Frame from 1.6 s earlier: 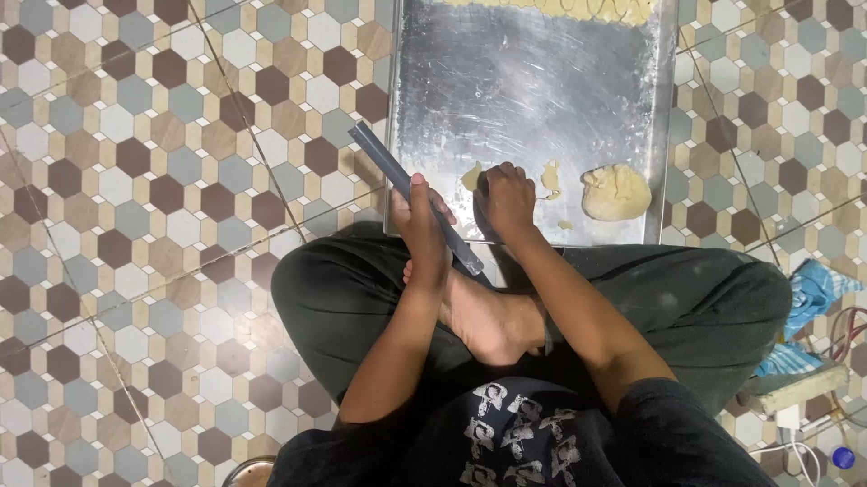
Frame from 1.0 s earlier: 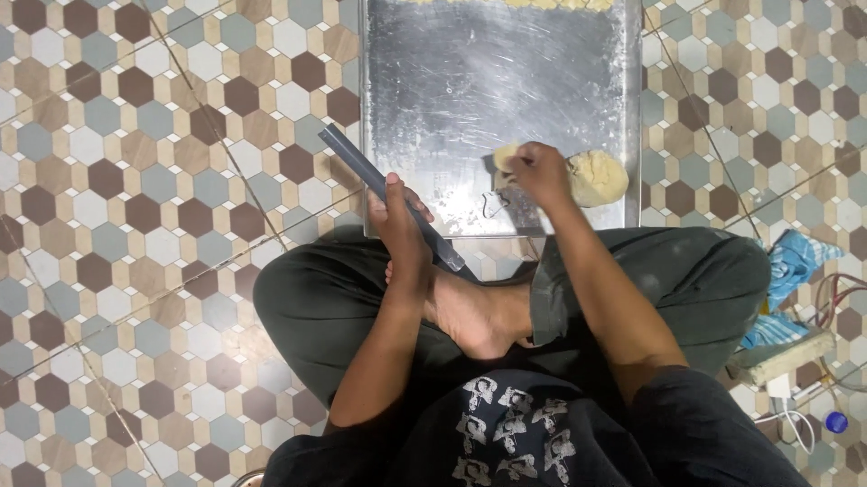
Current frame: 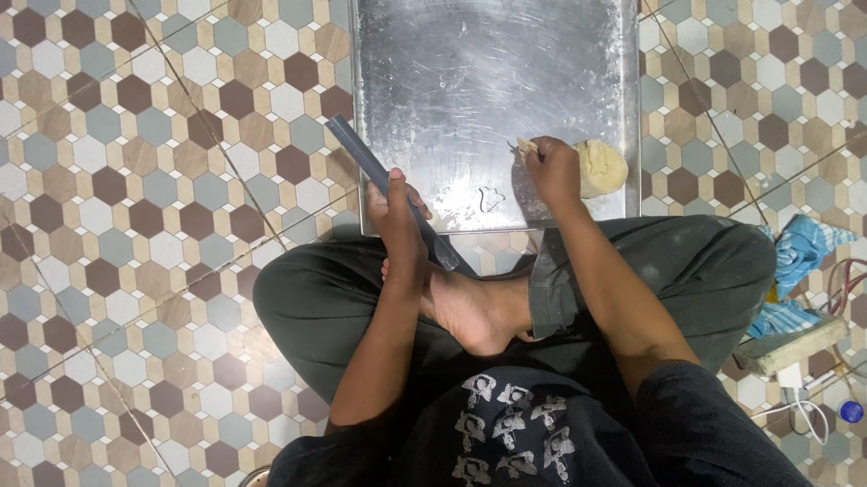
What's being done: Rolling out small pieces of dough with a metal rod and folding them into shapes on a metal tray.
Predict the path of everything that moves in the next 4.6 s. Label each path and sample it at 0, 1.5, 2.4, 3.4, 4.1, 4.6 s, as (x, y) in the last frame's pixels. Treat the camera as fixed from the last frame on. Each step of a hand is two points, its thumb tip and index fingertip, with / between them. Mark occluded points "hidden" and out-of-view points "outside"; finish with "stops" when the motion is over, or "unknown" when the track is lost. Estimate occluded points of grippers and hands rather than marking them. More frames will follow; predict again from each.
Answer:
gray metal rod: (393, 192) (395, 197) (471, 365) (492, 315) stops
small piece of dough: (527, 147) (476, 159) (505, 180) (486, 188) (485, 188) (490, 179)
left hand: (391, 167)/(398, 175) (392, 170)/(397, 176) (493, 360)/(471, 347) (487, 189)/(482, 185) (489, 191)/(480, 195) (483, 185)/(471, 180)
right hand: (531, 156)/(528, 149) (486, 166)/(491, 154) (509, 186)/(513, 184) (491, 198)/(490, 192) (488, 197)/(488, 193) (496, 186)/(497, 183)

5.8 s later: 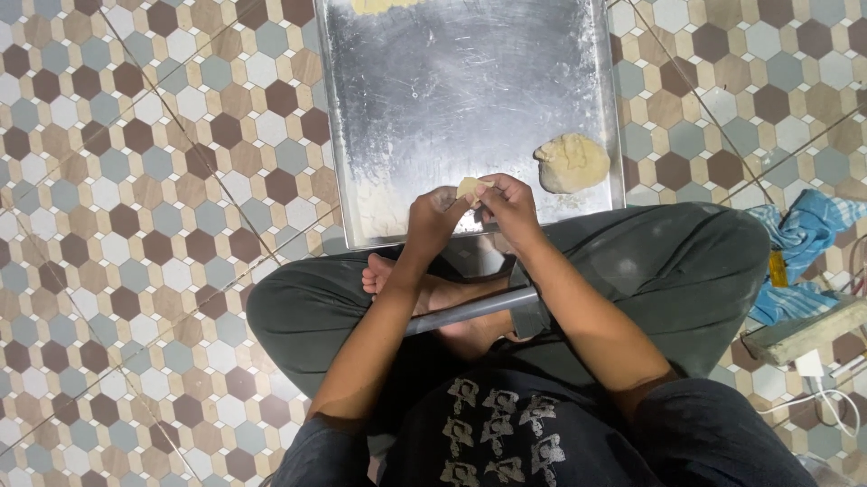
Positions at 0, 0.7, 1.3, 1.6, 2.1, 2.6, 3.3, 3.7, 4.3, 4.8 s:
gray metal rod: (463, 313) (463, 313) (463, 313) (463, 313) (456, 324) (459, 319) (463, 312) (476, 266) (449, 188) (451, 178)
small piece of dough: (470, 189) (473, 192) (468, 191) (452, 182) (454, 158) hidden hidden (459, 167) stops
left hand: (473, 199)/(467, 196) (481, 203)/(472, 212) (470, 195)/(462, 198) (446, 183)/(437, 182) (442, 160)/(437, 151) (480, 149)/(466, 117) (482, 146)/(459, 111) (487, 263)/(468, 242) (426, 192)/(423, 190) (440, 194)/(430, 161)
right hand: (481, 189)/(476, 187) (477, 186)/(473, 188) (469, 189)/(469, 191) (477, 223)/(470, 237) (484, 322)/(477, 306) (489, 317)/(479, 299) (487, 319)/(481, 308) (502, 279)/(500, 259) (481, 195)/(476, 179) (469, 186)/(474, 152)

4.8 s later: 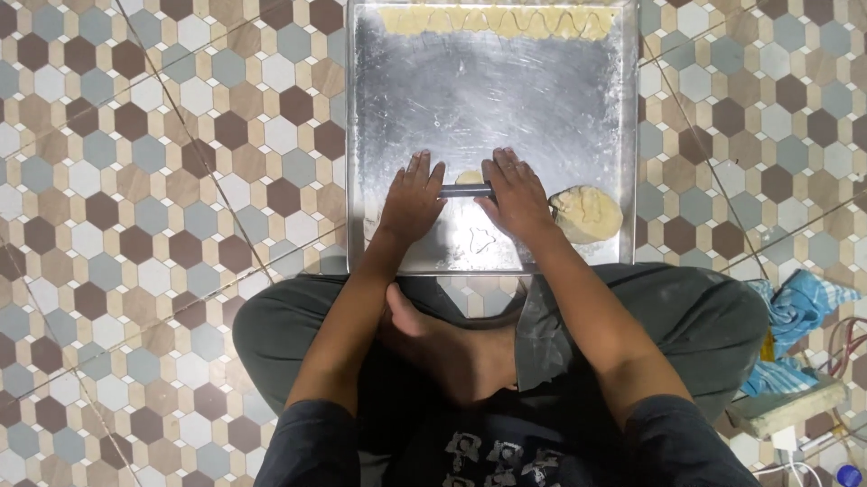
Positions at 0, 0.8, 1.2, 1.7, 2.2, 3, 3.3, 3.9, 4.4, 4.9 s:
gray metal rod: (463, 191) (467, 176) (465, 168) (463, 175) (464, 189) (466, 182) (466, 175) (467, 167) (468, 175) (469, 195)
left hand: (444, 200)/(439, 164) (448, 155)/(442, 125) (443, 140)/(435, 107) (441, 157)/(428, 126) (447, 189)/(438, 155) (445, 162)/(438, 128) (442, 149)/(431, 116) (444, 133)/(430, 98) (443, 156)/(433, 127) (451, 189)/(437, 159)
right hand: (478, 199)/(487, 162) (488, 144)/(499, 114) (485, 134)/(499, 97) (486, 145)/(497, 108) (489, 164)/(500, 136) (493, 147)/(512, 119) (492, 137)/(515, 103) (495, 124)/(516, 87) (490, 140)/(511, 105) (491, 171)/(512, 146)

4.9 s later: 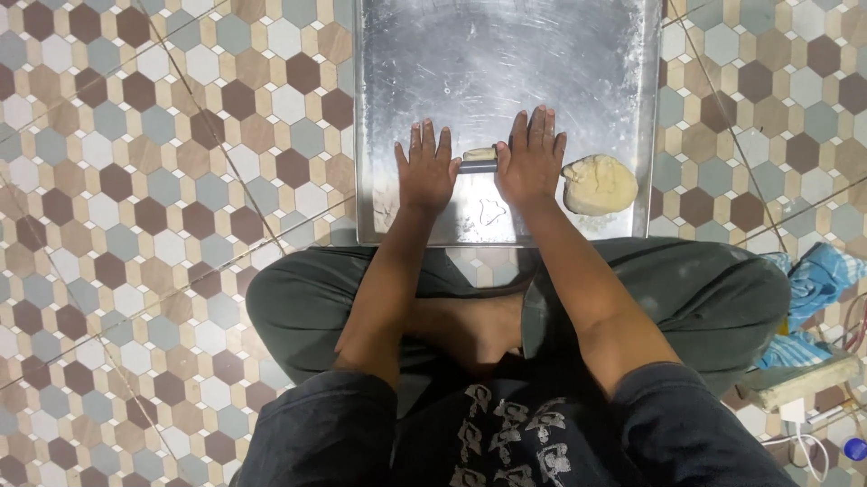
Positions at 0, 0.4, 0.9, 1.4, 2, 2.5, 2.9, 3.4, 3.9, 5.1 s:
gray metal rod: (477, 166) (476, 164) (476, 152) (477, 134) (476, 157) (478, 172) (478, 161) (477, 142) (477, 136) (475, 178)
left hand: (459, 160)/(445, 129) (456, 150)/(441, 123) (451, 121)/(433, 91) (452, 91)/(432, 64) (459, 147)/(446, 116) (462, 176)/(452, 140) (461, 144)/(447, 113) (453, 109)/(438, 77) (454, 97)/(438, 66) (462, 185)/(451, 148)
right hand: (500, 141)/(523, 115) (502, 136)/(522, 110) (500, 106)/(527, 72) (502, 75)/(532, 42) (501, 123)/(524, 89) (505, 148)/(526, 117) (507, 129)/(530, 95) (502, 88)/(533, 54) (503, 77)/(534, 46) (502, 158)/(523, 131)

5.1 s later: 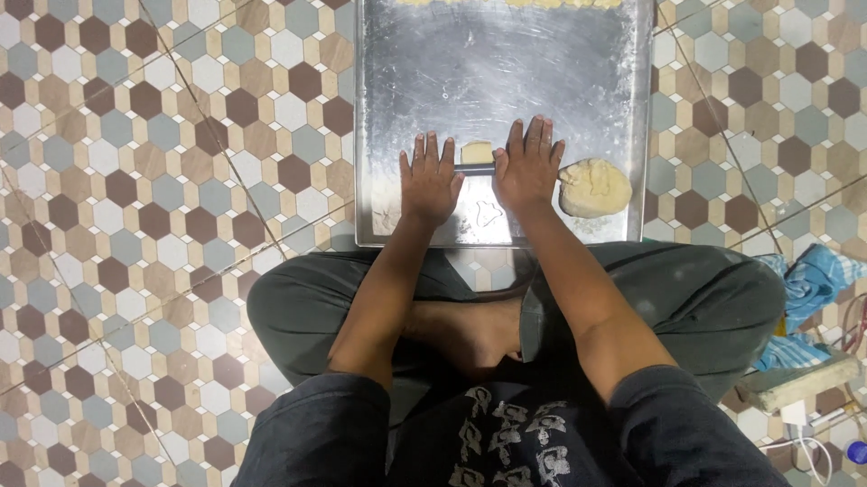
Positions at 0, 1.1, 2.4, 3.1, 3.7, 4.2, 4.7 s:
gray metal rod: (474, 169) (475, 134) (472, 170) (477, 155) (479, 134) (478, 158) (473, 175)
left hand: (461, 176)/(450, 140) (453, 96)/(438, 66) (463, 180)/(445, 142) (458, 132)/(445, 100) (456, 100)/(443, 69) (461, 152)/(447, 117) (468, 193)/(448, 152)
right hand: (499, 148)/(520, 123) (500, 77)/(529, 46) (499, 153)/(519, 128) (504, 122)/(528, 87) (509, 83)/(537, 48) (504, 129)/(530, 95) (501, 156)/(522, 130)

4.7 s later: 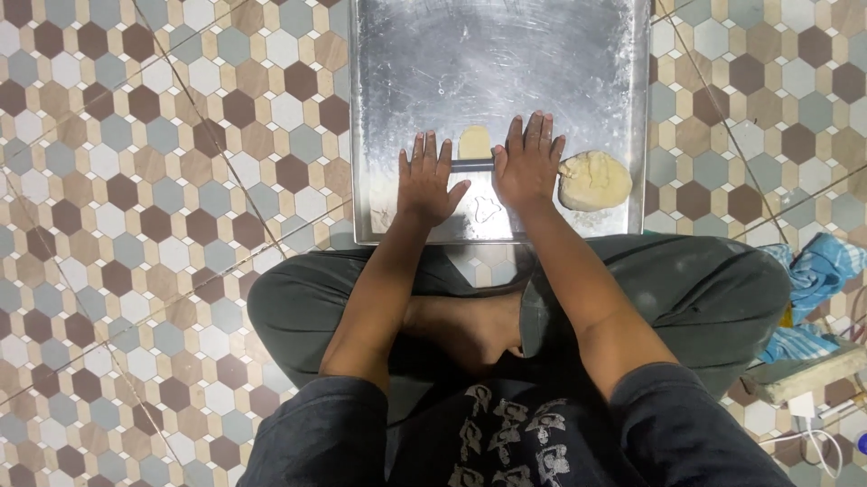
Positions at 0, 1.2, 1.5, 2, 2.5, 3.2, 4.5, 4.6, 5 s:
gray metal rod: (471, 165) (478, 132) (477, 129) (479, 150) (474, 157) (480, 164) (465, 152) (466, 140) (473, 113)
left hand: (467, 184)/(447, 144) (456, 96)/(441, 65) (455, 101)/(441, 69) (461, 145)/(446, 113) (461, 182)/(447, 140) (438, 171)/(446, 153) (422, 153)/(417, 145) (431, 149)/(426, 119) (452, 100)/(437, 70)
right hand: (499, 145)/(519, 120) (504, 73)/(532, 39) (503, 75)/(534, 43) (505, 123)/(530, 89) (502, 139)/(531, 115) (509, 174)/(511, 156) (513, 160)/(511, 140) (501, 155)/(509, 122) (501, 89)/(518, 56)

